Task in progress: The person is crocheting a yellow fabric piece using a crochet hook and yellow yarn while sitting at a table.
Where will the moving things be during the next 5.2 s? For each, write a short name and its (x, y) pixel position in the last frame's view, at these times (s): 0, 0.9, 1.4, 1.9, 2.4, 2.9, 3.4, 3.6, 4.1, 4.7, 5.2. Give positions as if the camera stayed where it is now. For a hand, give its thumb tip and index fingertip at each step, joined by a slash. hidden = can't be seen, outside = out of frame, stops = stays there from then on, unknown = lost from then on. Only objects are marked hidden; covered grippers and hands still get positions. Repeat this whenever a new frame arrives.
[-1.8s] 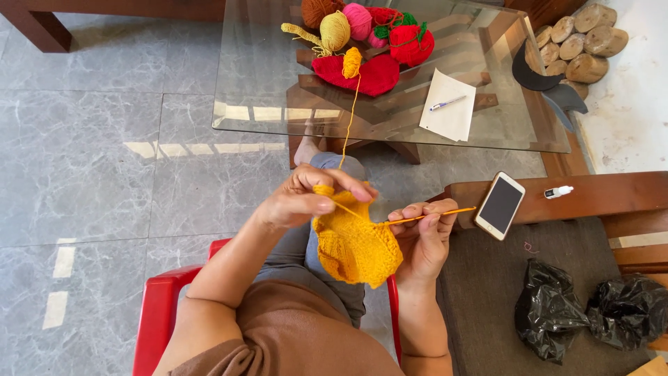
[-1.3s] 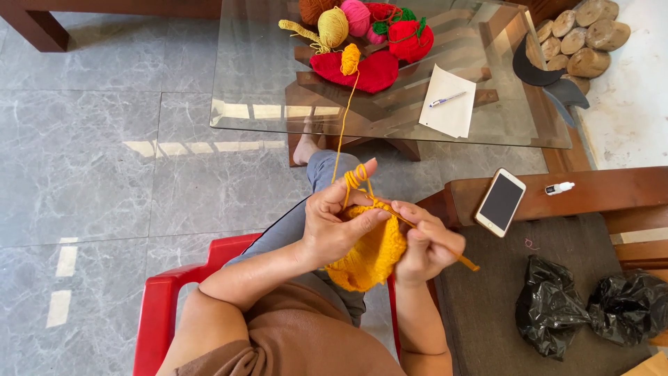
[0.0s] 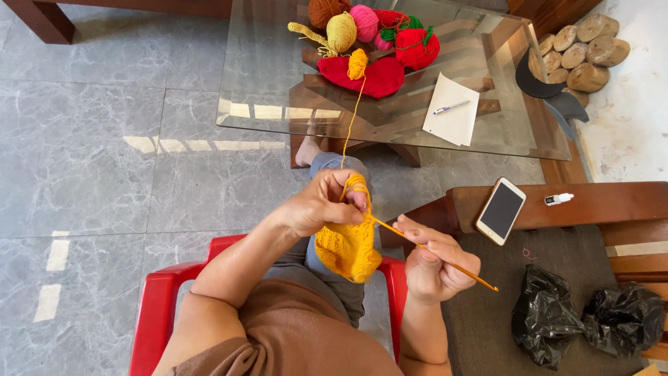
yellow crocheted fabric piece: (348, 249) (344, 252) (353, 244) (366, 242) (368, 256) (368, 239) (365, 248) (362, 244) (347, 240) (358, 239) (346, 244)
orange crochet hook: (432, 253) (437, 234) (411, 208) (423, 202) (416, 215) (414, 227) (418, 209) (416, 206) (411, 209) (424, 221) (422, 207)
left hand: (363, 220)/(363, 201) (369, 227)/(359, 204) (388, 207)/(379, 175) (367, 201)/(368, 142) (353, 217)/(325, 229) (378, 221)/(344, 214) (361, 206)/(334, 215) (362, 213)/(329, 215) (352, 185)/(335, 187) (365, 198)/(366, 201) (363, 225)/(337, 202)
right hand: (431, 255)/(428, 252) (438, 234)/(439, 233) (410, 207)/(410, 208) (427, 199)/(421, 203) (416, 213)/(412, 215) (409, 226)/(414, 225) (417, 206)/(408, 207) (420, 203)/(413, 204) (403, 206)/(397, 208) (427, 222)/(423, 221) (426, 206)/(417, 207)

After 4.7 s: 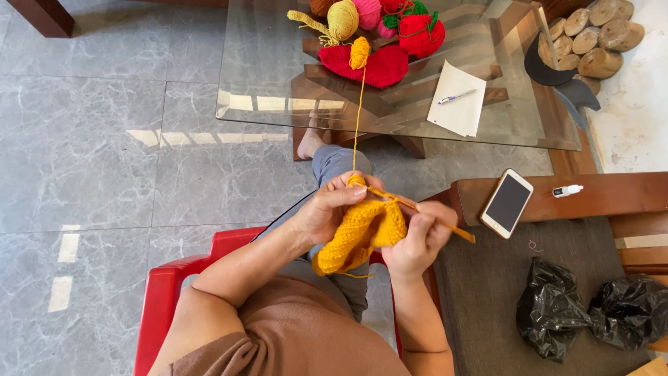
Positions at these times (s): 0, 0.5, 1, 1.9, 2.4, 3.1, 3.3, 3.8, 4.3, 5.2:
yellow crocheted fabric piece: (360, 234) (348, 239) (346, 237) (349, 235) (337, 237) (347, 237) (341, 243) (356, 229) (348, 234) (344, 237)
orange crochet hook: (428, 215) (426, 201) (429, 211) (395, 228) (421, 241) (435, 226) (401, 211) (424, 215) (408, 217) (415, 221)
left hand: (366, 192)/(368, 195) (365, 220)/(338, 197) (363, 214)/(339, 198) (363, 191)/(347, 189) (363, 209)/(350, 182) (367, 209)/(363, 175) (385, 212)/(375, 153) (358, 184)/(357, 180) (342, 158)/(362, 148) (378, 218)/(357, 132)
right hand: (431, 216)/(427, 215) (430, 200)/(420, 201) (422, 206)/(418, 207) (385, 215)/(387, 212) (408, 236)/(396, 223) (432, 226)/(425, 226) (394, 207)/(395, 207) (423, 211)/(420, 210) (400, 213)/(399, 208) (410, 219)/(406, 212)

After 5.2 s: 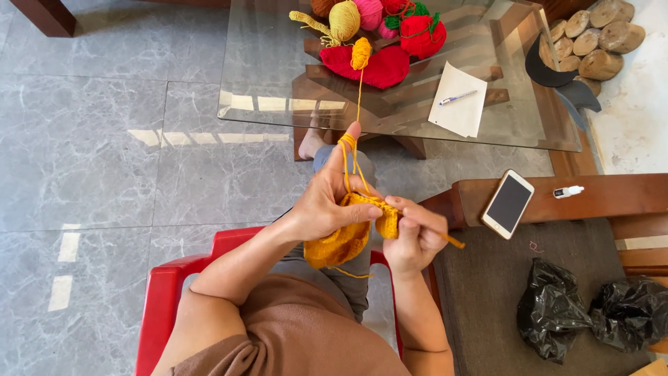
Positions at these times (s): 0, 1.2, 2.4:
orange crochet hook: (415, 220) (405, 230) (417, 248)
left hand: (378, 217)/(357, 131) (381, 207)/(356, 140) (360, 216)/(380, 163)
right hand: (410, 219)/(406, 211) (386, 210)/(391, 209) (417, 251)/(415, 241)

